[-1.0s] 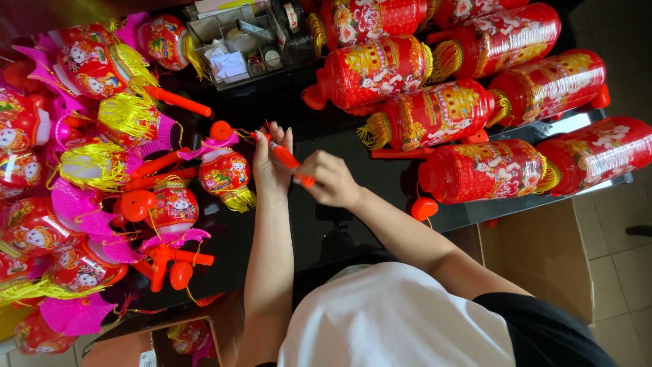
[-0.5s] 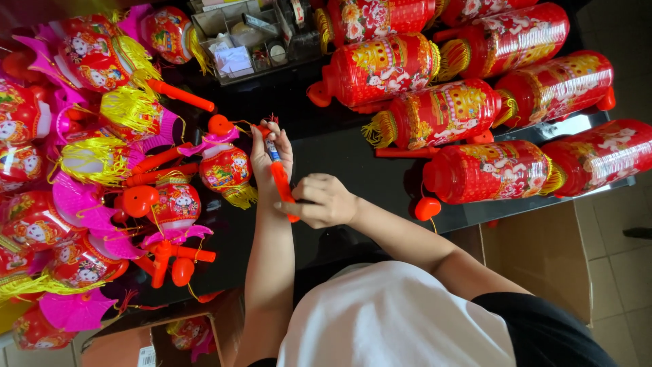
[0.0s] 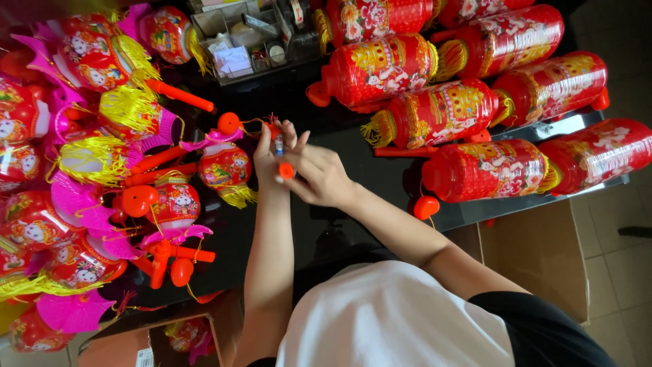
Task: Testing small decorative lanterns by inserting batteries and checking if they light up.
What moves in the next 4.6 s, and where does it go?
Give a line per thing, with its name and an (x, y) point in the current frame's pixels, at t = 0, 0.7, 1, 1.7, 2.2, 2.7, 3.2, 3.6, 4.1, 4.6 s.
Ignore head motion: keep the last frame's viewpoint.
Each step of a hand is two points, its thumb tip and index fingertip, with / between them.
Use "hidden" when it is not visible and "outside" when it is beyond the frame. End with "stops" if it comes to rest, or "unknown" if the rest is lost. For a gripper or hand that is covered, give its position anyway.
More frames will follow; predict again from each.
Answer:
orange-red plastic lantern handle: (286, 169) (295, 147) (299, 144) (311, 137) (335, 149) (306, 155) stops
blue and white AA battery: (279, 151) hidden hidden hidden (311, 139) stops
left hand: (264, 127)/(278, 125) (285, 124)/(300, 127) (283, 130)/(299, 131) (275, 129)/(287, 118) (285, 143)/(289, 132) (273, 136)/(278, 126) (280, 135)/(280, 126) (286, 137)/(281, 127) stops
right hand: (277, 178)/(276, 158) (287, 163)/(296, 136) (301, 159)/(299, 136) (313, 145)/(313, 114) (321, 157)/(324, 139) (313, 169)/(312, 162) (314, 165)/(319, 156) stops

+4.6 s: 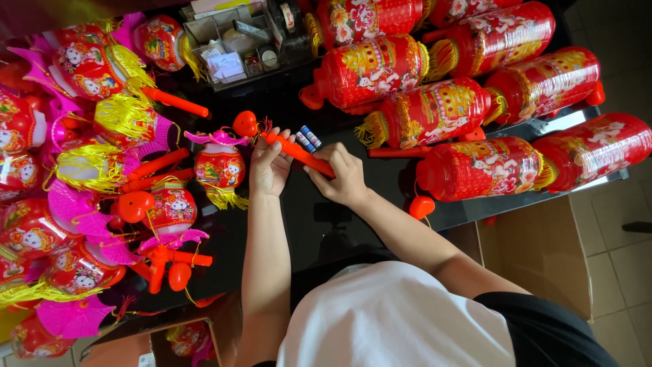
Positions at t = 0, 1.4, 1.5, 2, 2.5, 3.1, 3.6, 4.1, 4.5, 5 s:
left hand: (279, 143)/(275, 128) (280, 143)/(276, 129) (279, 143)/(275, 129) (281, 143)/(276, 129) (282, 144)/(278, 129) (286, 145)/(280, 130) (287, 146)/(281, 131) (287, 146)/(282, 131) (288, 144)/(284, 130) (274, 193)/(232, 181)
right hand: (307, 166)/(314, 156) (304, 164)/(317, 159) (300, 169)/(313, 152) (301, 165)/(314, 152) (302, 165)/(317, 154) (306, 163)/(319, 159) (305, 163)/(319, 158) (305, 163)/(319, 157) (307, 161)/(318, 158) (319, 179)/(315, 163)

